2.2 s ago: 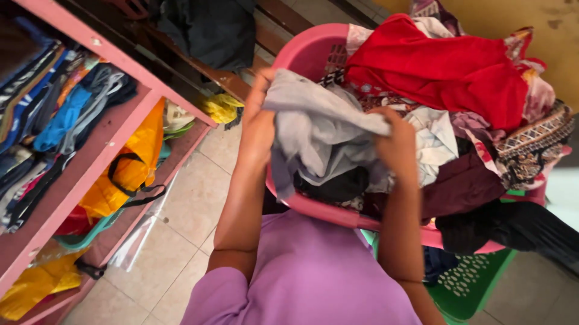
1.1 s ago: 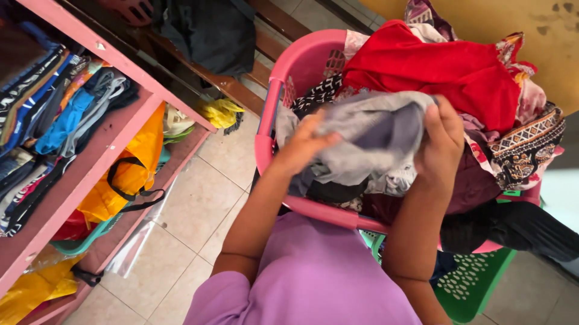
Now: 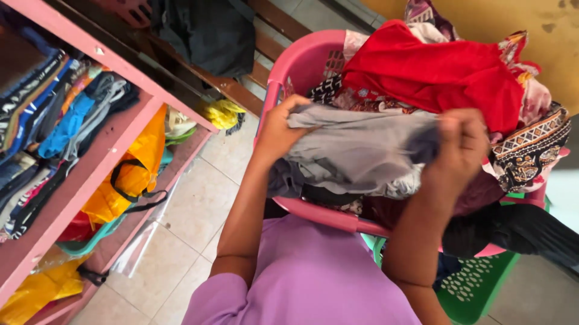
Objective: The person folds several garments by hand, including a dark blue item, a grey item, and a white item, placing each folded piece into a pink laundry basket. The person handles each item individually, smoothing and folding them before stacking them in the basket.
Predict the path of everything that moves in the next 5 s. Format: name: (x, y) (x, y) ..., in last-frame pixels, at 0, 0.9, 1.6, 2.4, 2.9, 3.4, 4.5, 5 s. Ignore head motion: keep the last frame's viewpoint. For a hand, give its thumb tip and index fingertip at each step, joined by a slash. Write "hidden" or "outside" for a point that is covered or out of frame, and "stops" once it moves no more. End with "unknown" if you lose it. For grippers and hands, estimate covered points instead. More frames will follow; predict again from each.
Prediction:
grey T-shirt with dark blue sleeves: (362, 149) (336, 143) (353, 145) (406, 145) (329, 99) (342, 117) (338, 113) (371, 121)
left hand: (320, 127)/(312, 101) (348, 143)/(350, 139) (341, 126)/(340, 128) (336, 140)/(337, 118) (312, 109)/(319, 65) (325, 107)/(325, 68) (311, 69)/(324, 48) (350, 122)/(360, 54)
right hand: (436, 117)/(434, 127) (396, 147)/(414, 140) (398, 122)/(411, 125) (562, 146)/outside (376, 128)/(393, 113) (376, 123)/(372, 127) (355, 134)/(377, 99) (438, 97)/(436, 84)

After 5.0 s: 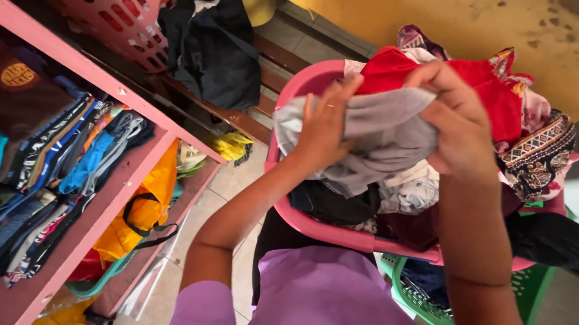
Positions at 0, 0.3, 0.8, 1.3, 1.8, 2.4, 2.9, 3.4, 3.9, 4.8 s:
grey T-shirt with dark blue sleeves: (371, 135) (388, 78) (374, 120) (382, 125) (352, 114) (356, 132) (346, 140) (343, 140) (362, 161) (359, 160)
left hand: (353, 141)/(353, 79) (267, 30)/(265, 16) (337, 137)/(341, 118) (315, 120)/(316, 96) (337, 124)/(339, 95) (311, 57)/(314, 25) (348, 96)/(359, 82) (321, 79)/(322, 69) (373, 128)/(357, 101) (365, 130)/(354, 116)
right hand: (426, 105)/(423, 95) (489, 114)/(501, 86) (361, 181)/(365, 138) (432, 120)/(423, 122) (346, 137)/(353, 112) (419, 114)/(414, 104) (363, 140)/(364, 136) (378, 122)/(379, 121) (398, 114)/(411, 110) (398, 90)/(386, 90)

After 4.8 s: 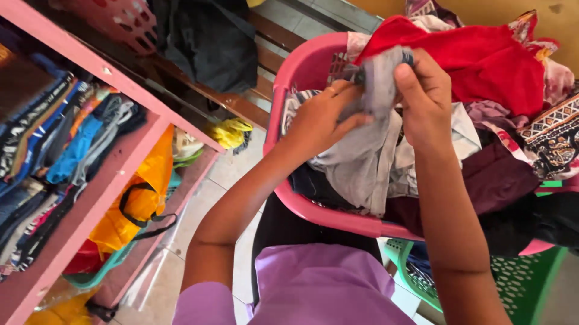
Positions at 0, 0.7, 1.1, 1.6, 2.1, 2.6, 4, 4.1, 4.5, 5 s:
grey T-shirt with dark blue sleeves: (362, 144) (348, 88) (348, 102) (352, 119) (342, 125) (345, 131) (338, 101) (332, 99) (351, 105) (333, 108)
left hand: (369, 111)/(357, 98) (253, 43)/(260, 16) (321, 95)/(317, 35) (299, 78)/(300, 69) (334, 108)/(339, 101) (332, 126)/(323, 110) (327, 136)/(322, 112) (323, 130)/(319, 112) (296, 110)/(293, 84) (313, 97)/(314, 76)
right hand: (405, 67)/(392, 67) (449, 59)/(461, 51) (321, 129)/(323, 123) (413, 93)/(431, 109) (362, 103)/(378, 81) (379, 104)/(372, 103) (396, 132)/(414, 113) (354, 141)/(361, 109) (403, 126)/(411, 116) (349, 108)/(358, 88)

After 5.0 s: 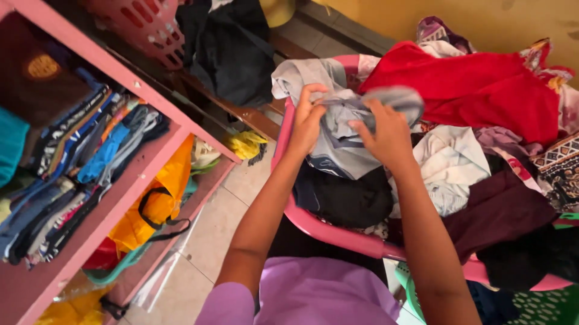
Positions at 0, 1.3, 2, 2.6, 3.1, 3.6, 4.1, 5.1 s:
grey T-shirt with dark blue sleeves: (342, 122) (364, 126) (367, 142) (337, 142) (388, 122) (372, 125) (352, 134) (335, 126)
left hand: (323, 110)/(324, 90) (339, 133)/(345, 112) (305, 117)/(317, 95) (326, 107)/(340, 82) (326, 121)/(331, 86) (304, 105)/(296, 87) (300, 120)/(311, 104) (318, 115)/(323, 78)
right hand: (357, 123)/(367, 103) (495, 106)/(490, 95) (419, 115)/(411, 111) (362, 134)/(356, 122) (449, 81)/(472, 50) (433, 93)/(425, 99) (395, 117)/(409, 99) (337, 154)/(352, 132)

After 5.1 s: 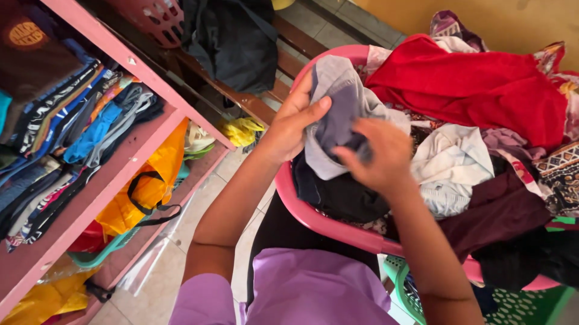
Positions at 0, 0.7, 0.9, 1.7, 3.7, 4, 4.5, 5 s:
grey T-shirt with dark blue sleeves: (344, 113) (373, 115) (331, 127) (394, 139) (364, 44) (383, 79) (360, 105) (350, 95)
left hand: (328, 100)/(334, 63) (336, 108)/(338, 90) (328, 88)/(327, 66) (344, 131)/(345, 115) (221, 17)/outside (337, 79)/(344, 67) (305, 86)/(312, 77) (309, 88)/(312, 57)
right hand: (343, 143)/(361, 121) (377, 140)/(417, 73) (360, 155)/(360, 130) (453, 97)/(460, 67) (552, 20)/(564, 2) (419, 109)/(410, 90) (412, 85)/(415, 88) (350, 97)/(356, 94)

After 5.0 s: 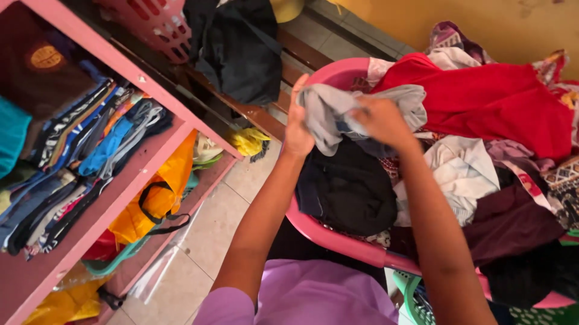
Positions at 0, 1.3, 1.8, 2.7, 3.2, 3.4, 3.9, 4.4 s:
grey T-shirt with dark blue sleeves: (348, 113) (380, 116) (360, 128) (333, 124) (352, 123) (396, 112) (377, 124) (409, 110)
left hand: (307, 108)/(309, 76) (340, 123)/(332, 96) (338, 127)/(324, 95) (289, 98)/(304, 90) (312, 96)/(308, 92) (353, 112)/(318, 86) (374, 94)/(371, 72) (327, 95)/(333, 72)
right hand: (349, 113)/(356, 109) (413, 76)/(427, 86) (375, 108)/(383, 112) (399, 154)/(395, 145) (399, 92)/(402, 97) (469, 84)/(475, 88) (394, 114)/(411, 94) outside

